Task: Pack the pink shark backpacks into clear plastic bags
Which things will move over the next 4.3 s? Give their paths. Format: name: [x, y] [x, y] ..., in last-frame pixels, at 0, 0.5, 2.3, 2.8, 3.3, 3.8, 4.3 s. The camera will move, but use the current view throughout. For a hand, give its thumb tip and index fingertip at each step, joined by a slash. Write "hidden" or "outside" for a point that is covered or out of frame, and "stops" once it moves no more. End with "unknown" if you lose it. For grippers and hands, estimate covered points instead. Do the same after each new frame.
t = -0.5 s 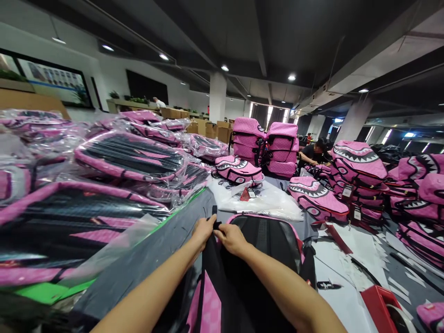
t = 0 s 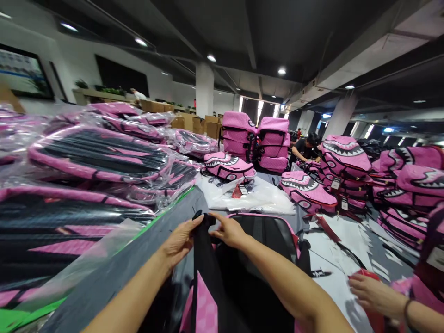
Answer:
pink shark backpack: [246, 277] [253, 277] [245, 281] [246, 261] [245, 281] [243, 302] [242, 281]
left hand: [206, 216]/[206, 226] [247, 221]/[238, 226] unknown
right hand: [211, 233]/[207, 220] [249, 292]/[251, 285] [258, 221]/[265, 216] [259, 227]/[259, 219] [261, 234]/[260, 222] [258, 238]/[257, 233] [257, 225]/[258, 219]

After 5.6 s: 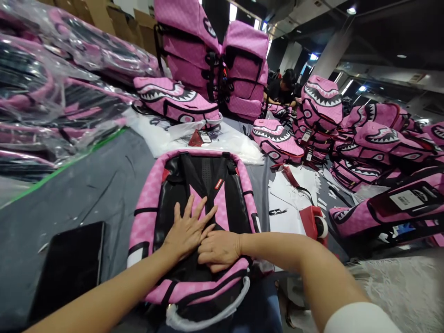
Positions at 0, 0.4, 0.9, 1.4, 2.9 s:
pink shark backpack: [198, 222] [200, 227] [202, 209] [191, 197] [196, 198]
left hand: [210, 219]/[216, 205] [213, 255]/[220, 228] [221, 197]/[217, 181] [219, 203]/[216, 180] [218, 202]/[215, 180]
right hand: [204, 269]/[203, 261] [207, 236]/[202, 229] [220, 171]/[219, 171] [210, 150]/[212, 143] [215, 141]/[214, 144]

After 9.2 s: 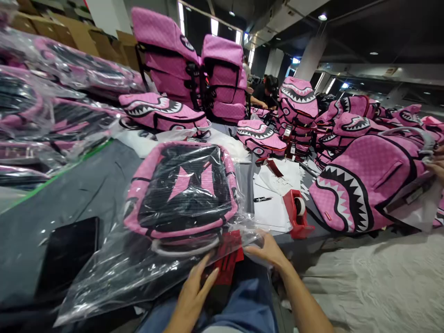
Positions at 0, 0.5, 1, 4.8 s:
pink shark backpack: [186, 190] [187, 194] [187, 194] [189, 202]
clear plastic bag: [173, 222] [172, 225] [174, 224] [191, 245]
red hang tag: [228, 256] [224, 280] [246, 264] hidden
left hand: [212, 270]/[212, 259] [225, 264]/[225, 257] [240, 265]/[245, 261] outside
right hand: [245, 248]/[246, 236] [251, 255]/[253, 254] [248, 277]/[246, 271] [264, 243]/[268, 254]

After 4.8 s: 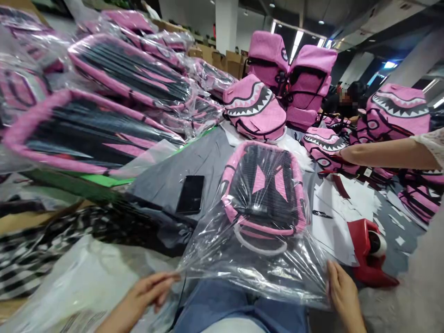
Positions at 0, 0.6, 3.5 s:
clear plastic bag: [258, 227] [260, 228] [256, 211]
left hand: [177, 279]/[175, 289] [190, 234]/[190, 241] [187, 224]/[190, 228]
right hand: [327, 262]/[324, 277] [329, 255]/[325, 266] [343, 254]/[331, 253]

